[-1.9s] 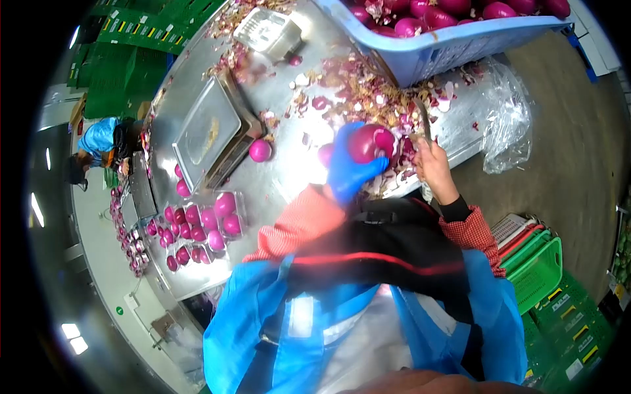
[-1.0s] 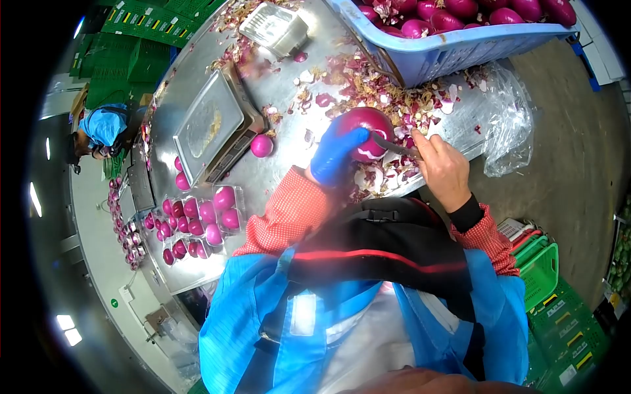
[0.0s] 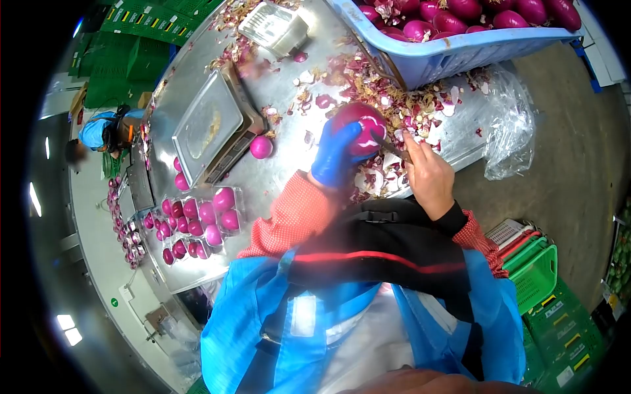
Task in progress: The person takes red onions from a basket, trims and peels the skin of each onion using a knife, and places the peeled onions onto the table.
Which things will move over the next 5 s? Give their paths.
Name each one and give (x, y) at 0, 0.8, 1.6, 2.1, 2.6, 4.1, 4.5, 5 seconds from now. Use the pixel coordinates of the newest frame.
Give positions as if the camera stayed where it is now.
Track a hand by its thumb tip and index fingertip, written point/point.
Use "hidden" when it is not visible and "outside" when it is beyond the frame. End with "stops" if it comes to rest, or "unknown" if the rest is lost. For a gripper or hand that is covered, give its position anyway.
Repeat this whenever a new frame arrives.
curved paring knife: (393, 150) (424, 125) (406, 146) (422, 131) (395, 157) (410, 143) (404, 141) (424, 134)
large red onion: (360, 130) (367, 145) (366, 135) (375, 146) (366, 145) (369, 143) (373, 149) (379, 153)
left hand: (358, 124)/(360, 111) (370, 146)/(355, 128) (360, 140)/(355, 117) (366, 146)/(366, 122) (363, 142)/(370, 125) (376, 151)/(365, 123) (376, 148)/(371, 126) (369, 153)/(374, 128)
right hand: (409, 161)/(406, 134) (417, 134)/(407, 139) (407, 158)/(414, 136) (408, 142)/(410, 128) (414, 170)/(414, 147) (411, 148)/(413, 139) (396, 150)/(404, 129) (415, 147)/(424, 138)

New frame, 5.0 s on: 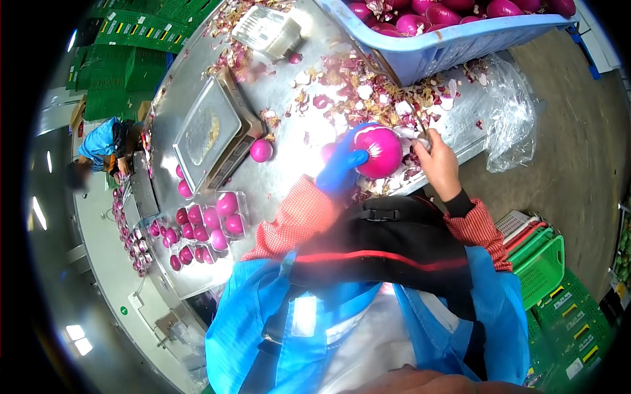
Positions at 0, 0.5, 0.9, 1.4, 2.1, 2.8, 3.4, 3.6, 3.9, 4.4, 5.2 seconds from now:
curved paring knife: (423, 129) (399, 150) (410, 139) (398, 136) (423, 131) (423, 130) (399, 154) (405, 152) (399, 142) (404, 130) (402, 150)
large red onion: (377, 152) (371, 146) (372, 148) (376, 150) (376, 148) (390, 143) (368, 138) (371, 143) (367, 140) (365, 148) (370, 148)
left hand: (366, 152)/(372, 126) (372, 157)/(368, 120) (376, 166)/(372, 124) (370, 157)/(369, 125) (372, 155)/(369, 123) (375, 147)/(373, 117) (364, 136)/(367, 119) (372, 143)/(366, 121) (370, 139)/(361, 122) (367, 149)/(361, 129) (373, 160)/(365, 116)
right hand: (414, 142)/(424, 134) (419, 163)/(420, 146) (416, 151)/(416, 139) (401, 146)/(406, 125) (410, 144)/(422, 127) (415, 142)/(406, 130) (423, 166)/(419, 143) (423, 162)/(421, 136) (405, 152)/(406, 136) (401, 142)/(401, 137) (418, 162)/(422, 147)

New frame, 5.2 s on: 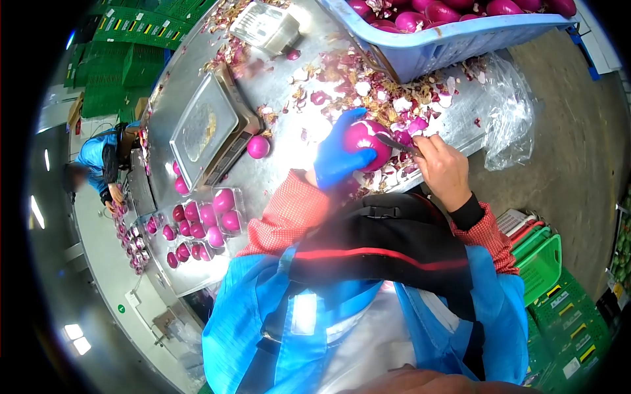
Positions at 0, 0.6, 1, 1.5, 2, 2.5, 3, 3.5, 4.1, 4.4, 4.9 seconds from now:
curved paring knife: (400, 147) (407, 140) (415, 125) (385, 151) (407, 129) (404, 141) (400, 131) (403, 119) (410, 134) (408, 126) (396, 133)
large red onion: (368, 145) (374, 152) (373, 151) (375, 146) (374, 145) (369, 141) (373, 142) (375, 144) (377, 146) (380, 151) (378, 158)
left hand: (371, 156)/(363, 112) (378, 162)/(366, 110) (365, 155)/(372, 117) (363, 139)/(376, 135) (387, 154)/(373, 123) (388, 153)/(358, 116) (396, 159)/(367, 118) (398, 165)/(373, 125) (394, 164)/(374, 123) (383, 157)/(381, 127) (374, 153)/(385, 133)
right hand: (416, 158)/(420, 143) (397, 149)/(403, 128) (410, 139)/(419, 131) (391, 158)/(396, 127) (407, 141)/(417, 132) (414, 158)/(420, 149) (407, 152)/(412, 145) (397, 139)/(403, 129) (407, 140)/(413, 135) (395, 146)/(406, 126) (397, 152)/(395, 128)

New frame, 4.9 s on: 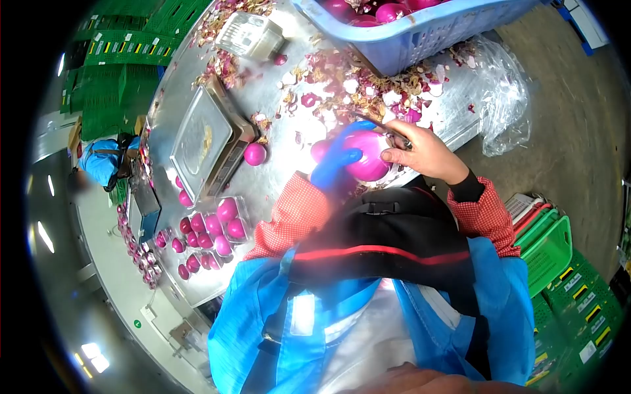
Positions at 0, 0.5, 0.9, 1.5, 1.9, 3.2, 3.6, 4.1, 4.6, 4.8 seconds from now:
curved paring knife: (384, 128) (376, 135) (401, 119) (392, 118) (385, 112) (286, 150) (223, 157) (266, 156) (245, 207) (249, 221)
large red onion: (367, 155) (363, 145) (367, 149) (361, 146) (318, 151) (318, 193) (250, 222) (168, 191) (175, 192) (175, 192)
peeled red onion: (322, 152) (322, 152) (322, 152) (322, 152) hidden (306, 162) (237, 188) (160, 185) (169, 196) (169, 196)
clear plastic tray: hidden hidden hidden hidden hidden (316, 181) (246, 208) (166, 188) (174, 193) (174, 193)
left hand: (362, 150)/(373, 129) (349, 133)/(366, 129) (368, 155)/(366, 124) (374, 173)/(353, 110) (309, 151)/(317, 127) (312, 206)/(310, 202) (245, 226)/(245, 216) (173, 199)/(175, 199) (179, 218)/(173, 222) (217, 249)/(200, 255)
right hand: (386, 146)/(383, 123) (385, 147)/(391, 123) (396, 133)/(403, 118) (386, 136)/(391, 118) (374, 141)/(379, 124) (290, 153)/(293, 147) (235, 177)/(239, 174) (271, 171)/(276, 172) (250, 210)/(237, 200) (259, 218)/(234, 210)

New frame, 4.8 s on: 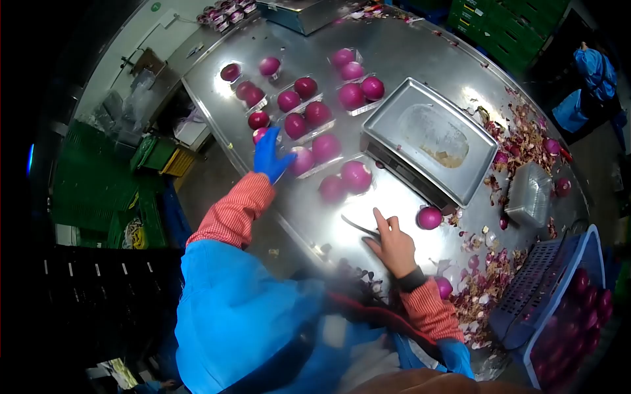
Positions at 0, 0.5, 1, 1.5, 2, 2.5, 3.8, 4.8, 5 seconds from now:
curved paring knife: (366, 231) (328, 190) (309, 140) (346, 78) (336, 106) (324, 141) (443, 312) (458, 351) (461, 353)
large red onion: (352, 71) (352, 71) (352, 71) (378, 39) (399, 29) (403, 39) stops
peeled red onion: (343, 58) (343, 58) (343, 58) (373, 34) (394, 35) (407, 39) stops
clear plastic tray: (348, 66) (348, 66) (348, 66) (376, 40) (396, 36) (405, 42) stops
clear tray of two onions: (344, 183) (340, 177) (323, 134) (357, 78) (385, 58) stops
clear tray of two onions: (314, 155) (314, 155) (310, 112) (340, 63) (354, 47) stops
clear tray of two onions: (307, 119) (307, 119) (314, 85) (345, 44) (347, 29) stops
clear tray of two onions: (297, 95) (297, 95) (305, 63) (331, 31) (335, 19) stops
clear tray of two onions: (362, 93) (362, 93) (362, 93) (374, 51) (393, 34) (386, 29) hidden hidden hidden
clear tray of two small onions: (260, 128) (262, 126) (278, 87) (306, 48) (312, 45) stops
clear tray of two small onions: (249, 94) (249, 94) (249, 94) (249, 94) (249, 83) (274, 56) (285, 65) stops
clear plastic tray: hidden hidden hidden hidden hidden hidden (530, 185) (390, 263) (390, 263)
left hand: (294, 155)/(280, 127) (279, 156)/(276, 124) (288, 114)/(294, 93) (321, 62)/(327, 46) (261, 90)/(246, 70) (292, 58)/(276, 47) (540, 227)/(534, 210) (523, 322)/(541, 320) (551, 358)/(566, 362)
right hand: (369, 242)/(378, 211) (340, 200)/(338, 172) (315, 152)/(321, 127) (345, 89)/(353, 67) (367, 67)/(379, 48) (319, 150)/(330, 131) (439, 314)/(439, 318) (457, 347)/(457, 348) (462, 352)/(460, 352)

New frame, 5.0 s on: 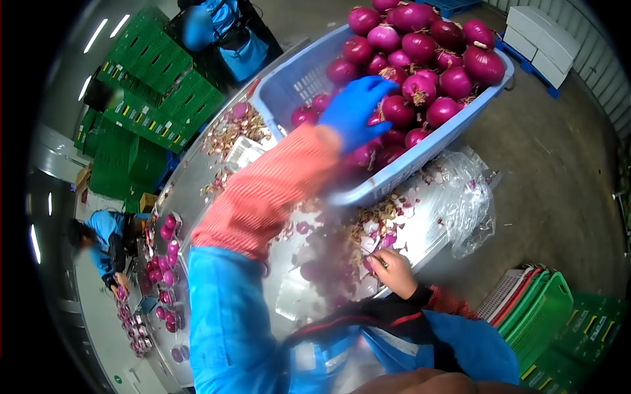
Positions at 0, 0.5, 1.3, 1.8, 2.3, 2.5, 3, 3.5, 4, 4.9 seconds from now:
curved paring knife: (376, 258) (403, 249) (349, 250) (348, 278) (355, 254) (344, 269) (359, 254) (337, 269) (336, 279) (409, 249)
red onion: hidden (422, 83) (309, 280) (315, 288) (326, 279) (317, 283) (307, 313) (275, 304) (271, 315) hidden
left hand: (386, 122)/(394, 84) (426, 102)/(422, 73) (321, 292)/(310, 241) (331, 296)/(318, 256) (331, 294)/(315, 252) (322, 289)/(311, 256) (319, 324)/(321, 284) (292, 304)/(281, 292) (266, 274)/(256, 263) (414, 124)/(404, 88)
right hand: (371, 260)/(376, 259) (397, 248)/(401, 249) (361, 260)/(354, 245) (337, 289)/(341, 274) (354, 267)/(342, 272) (342, 278)/(345, 277) (373, 261)/(369, 253) (335, 284)/(334, 277) (327, 286)/(332, 283) (405, 250)/(405, 248)

